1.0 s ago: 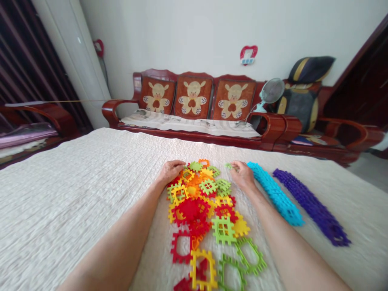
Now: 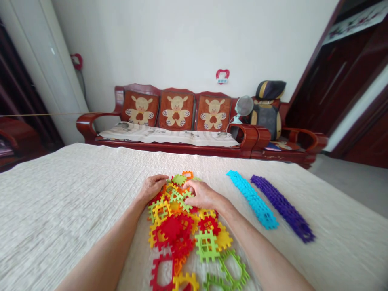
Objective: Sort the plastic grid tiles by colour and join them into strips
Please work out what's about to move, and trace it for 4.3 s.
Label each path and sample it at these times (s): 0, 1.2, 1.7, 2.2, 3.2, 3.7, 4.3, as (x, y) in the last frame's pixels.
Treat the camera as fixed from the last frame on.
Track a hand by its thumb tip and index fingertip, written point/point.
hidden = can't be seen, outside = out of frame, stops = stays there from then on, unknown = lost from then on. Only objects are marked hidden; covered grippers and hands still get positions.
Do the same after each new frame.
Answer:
solid red square tile: hidden (209, 184) (213, 202) stops
red triangular tile: hidden hidden hidden hidden (197, 183) (195, 183) (211, 178)
right hand: (188, 202)/(183, 190) (211, 178)/(208, 175) (201, 182)/(195, 183) (197, 186)/(195, 180) (201, 187)/(197, 181) (196, 187)/(191, 181) (211, 179)/(211, 172)

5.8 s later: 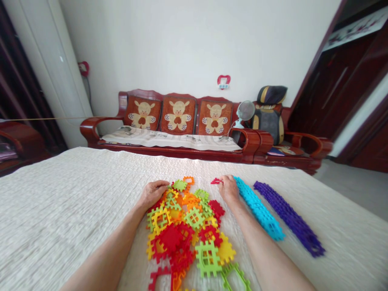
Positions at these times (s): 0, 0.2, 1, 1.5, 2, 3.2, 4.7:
red triangular tile: hidden hidden outside outside outside (187, 236) (215, 178)
yellow square frame tile: outside outside outside outside outside (197, 276) (197, 276)
right hand: (222, 183)/(219, 181) (217, 186)/(213, 183) (216, 185)/(212, 184) (210, 211)/(205, 208) outside (185, 246)/(182, 242) (221, 181)/(216, 178)

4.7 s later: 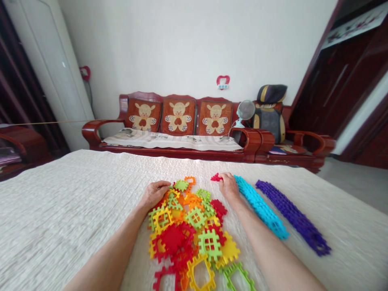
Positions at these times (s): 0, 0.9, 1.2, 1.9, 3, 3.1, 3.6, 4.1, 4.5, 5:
red triangular tile: hidden (158, 204) (158, 204) (158, 204) (158, 204) (158, 204) (152, 208) (151, 208) (151, 193) (195, 202)
solid green square tile: (181, 185) (181, 185) (181, 186) (188, 189) (192, 191) stops
left hand: (168, 187)/(171, 186) (163, 186)/(169, 184) (163, 187)/(170, 185) (165, 188)/(171, 185) (151, 179)/(154, 175) (153, 181)/(156, 176) (152, 203)/(156, 199) (150, 202)/(152, 197) (148, 185)/(145, 182) (172, 184)/(176, 179)
right hand: (222, 180)/(218, 177) (204, 186)/(197, 184) (190, 188)/(183, 185) (193, 192)/(191, 196) (202, 201)/(196, 198) (213, 205)/(208, 201) (224, 207)/(220, 204) (224, 207)/(220, 205) (226, 204)/(222, 201) (225, 205)/(221, 200)

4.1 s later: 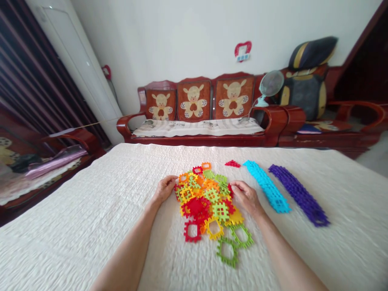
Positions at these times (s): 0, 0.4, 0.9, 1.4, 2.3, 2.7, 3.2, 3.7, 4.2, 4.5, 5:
solid red square tile: (230, 190) (230, 190) (230, 190) (230, 190) (230, 190) (230, 190) (230, 190) (230, 190) (232, 188) (234, 182) (231, 167)
red triangular tile: (178, 187) (176, 176) (211, 183) (211, 183) (233, 172) (235, 165) (230, 162) (230, 163) (230, 163) (230, 163) hidden
left hand: (176, 182)/(178, 179) (174, 171)/(172, 169) (192, 170)/(194, 166) (183, 173)/(185, 171) stops
right hand: (234, 188)/(231, 186) (236, 185)/(233, 183) (235, 186)/(232, 182) (223, 183)/(220, 180) (236, 171)/(235, 167) (237, 168)/(232, 163) (235, 163)/(231, 161) (232, 180)/(227, 174) (235, 197)/(228, 181) (236, 188)/(231, 177) (234, 170)/(231, 162)

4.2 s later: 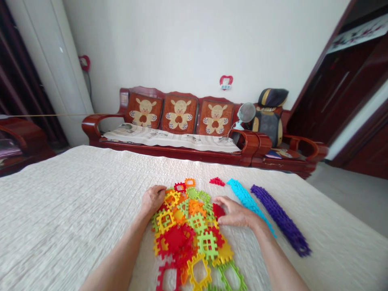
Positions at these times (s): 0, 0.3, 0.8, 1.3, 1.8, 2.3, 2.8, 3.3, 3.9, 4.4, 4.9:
solid red square tile: (218, 211) (221, 203) (216, 185) stops
red square frame tile: (180, 188) (180, 188) (180, 188) (180, 188) (180, 188) (180, 188) (180, 188) (180, 187) (222, 197) (221, 199) (219, 199)
right hand: (222, 221)/(213, 201) (222, 211)/(216, 197) (219, 189)/(216, 179) (219, 187)/(217, 178) (220, 188)/(216, 178) (221, 187)/(216, 177) (202, 190)/(196, 185) (183, 191)/(177, 188) (225, 192)/(218, 191) (218, 188)/(224, 186) (213, 184)/(225, 182)

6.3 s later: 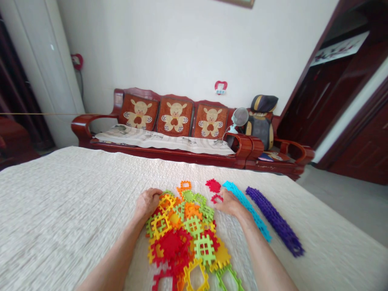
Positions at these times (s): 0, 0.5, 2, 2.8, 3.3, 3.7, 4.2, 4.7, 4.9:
red square frame tile: (217, 200) (216, 190) (214, 187) (212, 185) (208, 183) (209, 184) (212, 187) (216, 189) (216, 189)
right hand: (217, 204)/(219, 196) (213, 192)/(220, 188) (211, 189)/(219, 183) (209, 184)/(217, 177) (207, 183)/(211, 178) (207, 184)/(211, 181) (217, 180)/(219, 175) (214, 191)/(220, 184) (215, 191)/(220, 183)

